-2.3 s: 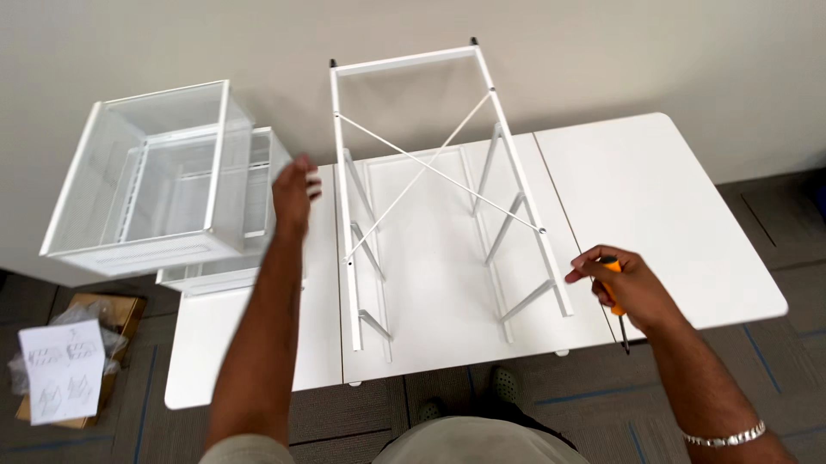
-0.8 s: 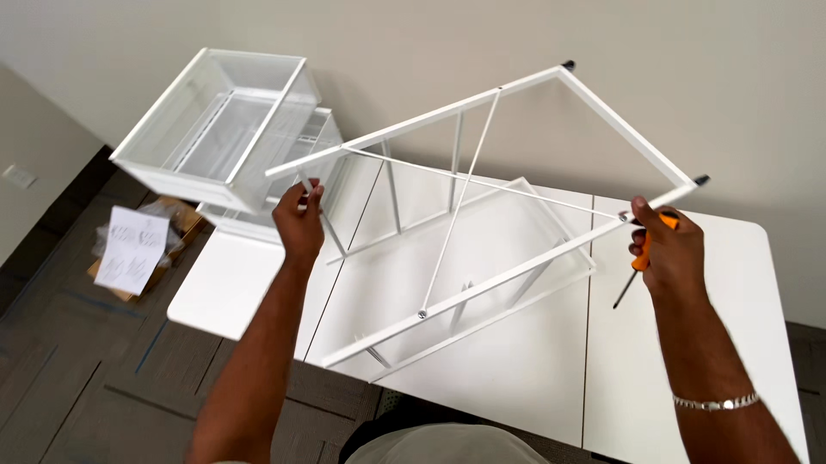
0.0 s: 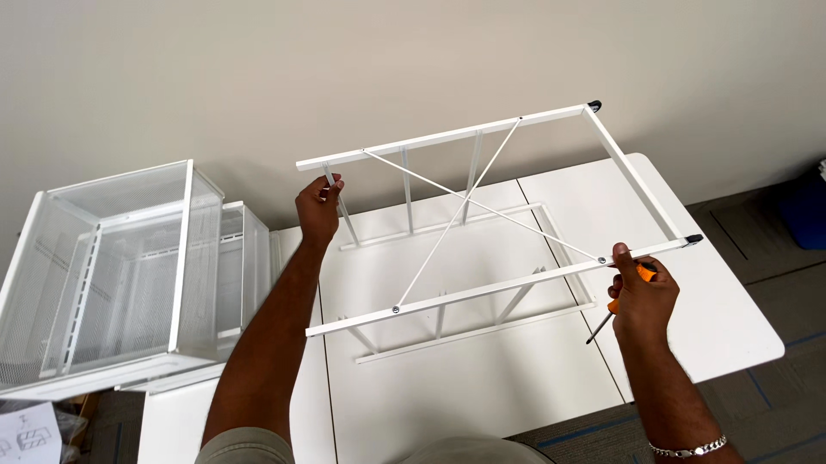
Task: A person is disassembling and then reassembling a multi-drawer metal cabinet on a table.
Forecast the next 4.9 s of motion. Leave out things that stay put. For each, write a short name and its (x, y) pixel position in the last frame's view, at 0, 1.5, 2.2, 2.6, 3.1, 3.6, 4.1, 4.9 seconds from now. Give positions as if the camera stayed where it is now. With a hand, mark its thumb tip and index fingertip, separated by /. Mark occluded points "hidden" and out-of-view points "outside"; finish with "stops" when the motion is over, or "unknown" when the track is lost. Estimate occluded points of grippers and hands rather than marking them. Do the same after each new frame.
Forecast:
orange-handled screwdriver: (619, 299) (618, 296) (641, 319) (573, 374) (438, 312) (385, 305) (386, 308) (377, 314)
left hand: (338, 181)/(337, 176) (332, 183)/(330, 176) (281, 242)/(281, 232) (263, 373)/(253, 363) (384, 322)/(396, 304) (385, 309)/(396, 298) (392, 310)/(399, 300) (400, 325)/(399, 311)
right hand: (620, 244)/(622, 263) (608, 239)/(614, 259) (635, 277)/(624, 272) (564, 369)/(547, 317) (423, 304)/(447, 259) (368, 298)/(378, 262) (363, 289)/(383, 266) (372, 290)/(363, 272)

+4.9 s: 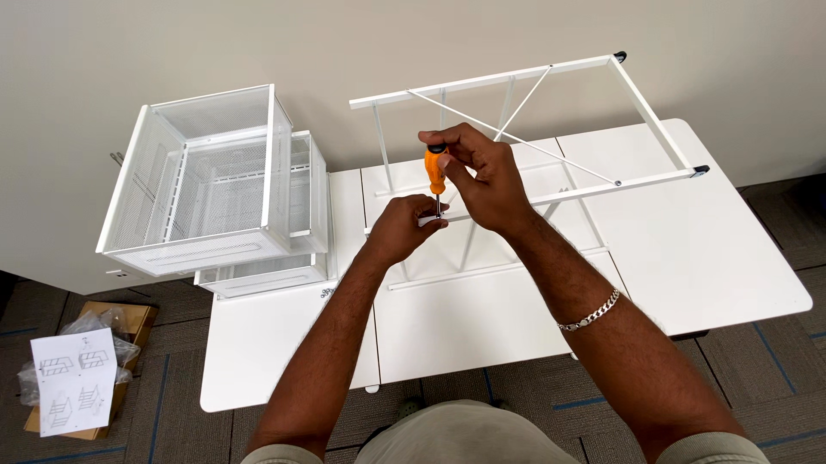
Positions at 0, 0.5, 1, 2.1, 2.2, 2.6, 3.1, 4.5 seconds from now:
right hand: (434, 158)/(428, 144) (434, 159)/(436, 150) (443, 143)/(432, 140) (431, 157)/(450, 147) (433, 154)/(454, 145) (457, 146)/(438, 138) (434, 152)/(441, 139) (443, 146)/(435, 137)

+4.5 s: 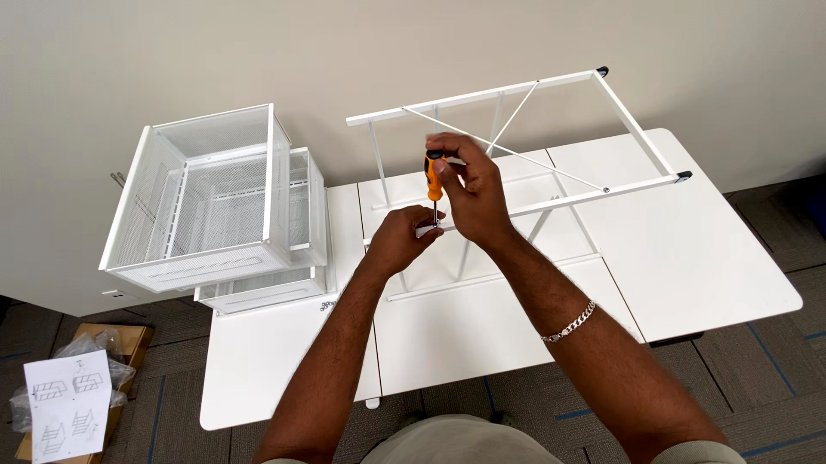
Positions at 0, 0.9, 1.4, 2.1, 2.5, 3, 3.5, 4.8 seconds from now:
orange-handled screwdriver: (434, 186) (434, 186) (440, 185) (437, 185) (444, 186) (433, 182) (448, 177) (483, 284)
small silver screw: (436, 226) (435, 225) (435, 225) (436, 225) (437, 224) (436, 223) (436, 221) (367, 246)
left hand: (438, 233)/(441, 220) (437, 233)/(438, 224) (438, 233)/(437, 224) (435, 232)/(436, 225) (434, 232)/(437, 225) (435, 232)/(437, 225) (435, 231)/(436, 223) (364, 246)/(366, 237)
right hand: (439, 158)/(431, 149) (448, 158)/(428, 151) (423, 169)/(449, 155) (430, 161)/(429, 149) (425, 167)/(447, 164) (431, 158)/(426, 143) (438, 160)/(453, 143) (472, 252)/(474, 241)

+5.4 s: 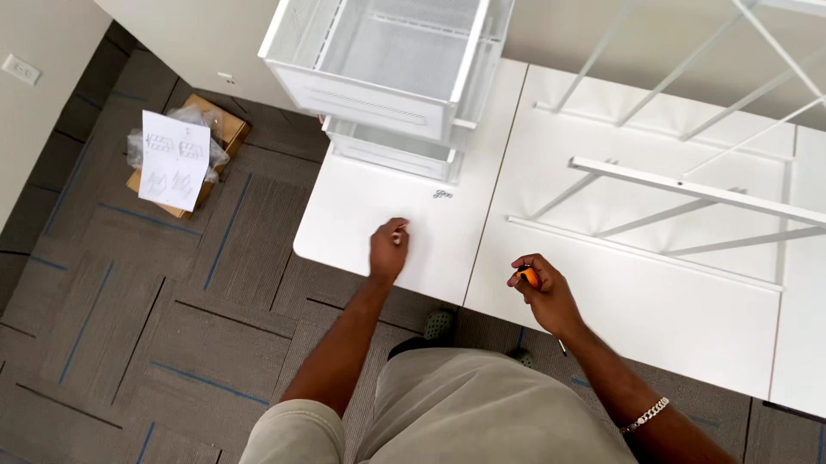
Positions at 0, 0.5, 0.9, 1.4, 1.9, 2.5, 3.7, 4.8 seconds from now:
orange-handled screwdriver: (534, 289) (545, 288) (558, 292) (613, 281) outside outside outside outside
small silver screw: (401, 229) (442, 204) (443, 201) hidden hidden hidden hidden hidden
left hand: (404, 231)/(407, 221) (442, 207)/(443, 203) (443, 205)/(441, 200) (503, 259)/(507, 253) outside outside outside outside
right hand: (516, 279)/(514, 268) (529, 279)/(529, 266) (544, 283)/(543, 271) (605, 284)/(613, 250) outside outside outside outside

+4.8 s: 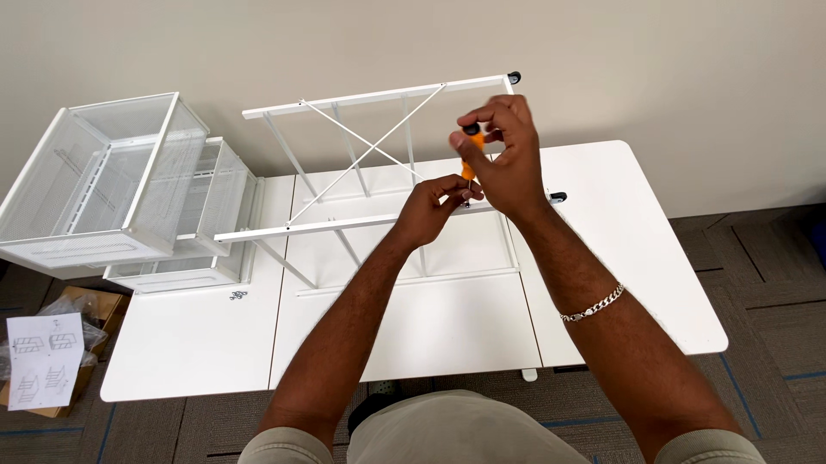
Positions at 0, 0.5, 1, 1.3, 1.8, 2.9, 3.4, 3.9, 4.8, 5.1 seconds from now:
right hand: (457, 130)/(461, 123) (464, 127)/(463, 118) (467, 123)/(464, 118) (479, 124)/(464, 120) (465, 127)/(476, 119) (471, 129)/(466, 119) (470, 127)/(462, 123) (465, 119)/(475, 116) (455, 133)/(463, 117) (477, 127)/(471, 107)

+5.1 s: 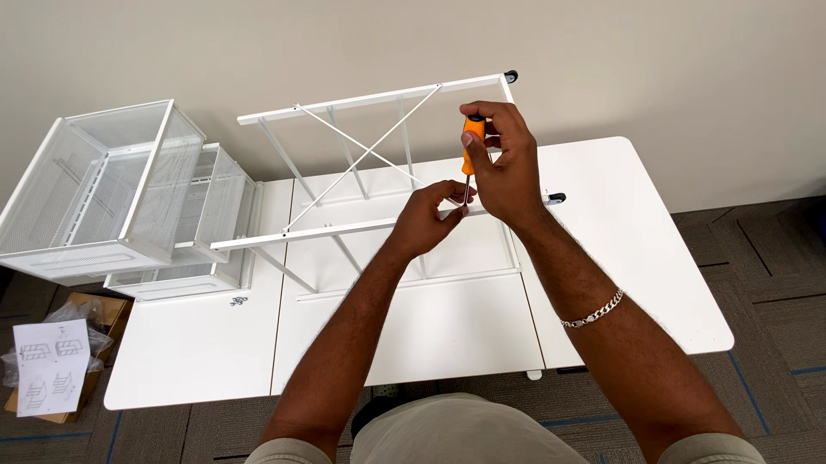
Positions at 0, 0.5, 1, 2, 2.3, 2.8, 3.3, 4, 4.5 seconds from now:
orange-handled screwdriver: (471, 157) (508, 153) (507, 229) (384, 341) (392, 356) (353, 359) (354, 358) (393, 237) (466, 198)
small silver screw: (465, 209) (465, 205) (460, 190) (283, 305) (233, 337) (234, 313) (251, 310) hidden hidden
left hand: (464, 210)/(472, 196) (464, 210)/(470, 195) (462, 195)/(463, 180) (281, 309)/(282, 300) (235, 340)/(234, 334) (239, 318)/(234, 308) (247, 320)/(241, 303) (225, 248)/(227, 235) (333, 213)/(347, 201)
right hand: (470, 131)/(463, 110) (531, 117)/(538, 96) (511, 193)/(493, 183) (367, 348)/(375, 355) (344, 365)/(351, 373) (318, 360)/(319, 365) (318, 356)/(318, 361) (359, 248)/(367, 253) (430, 187)/(431, 182)

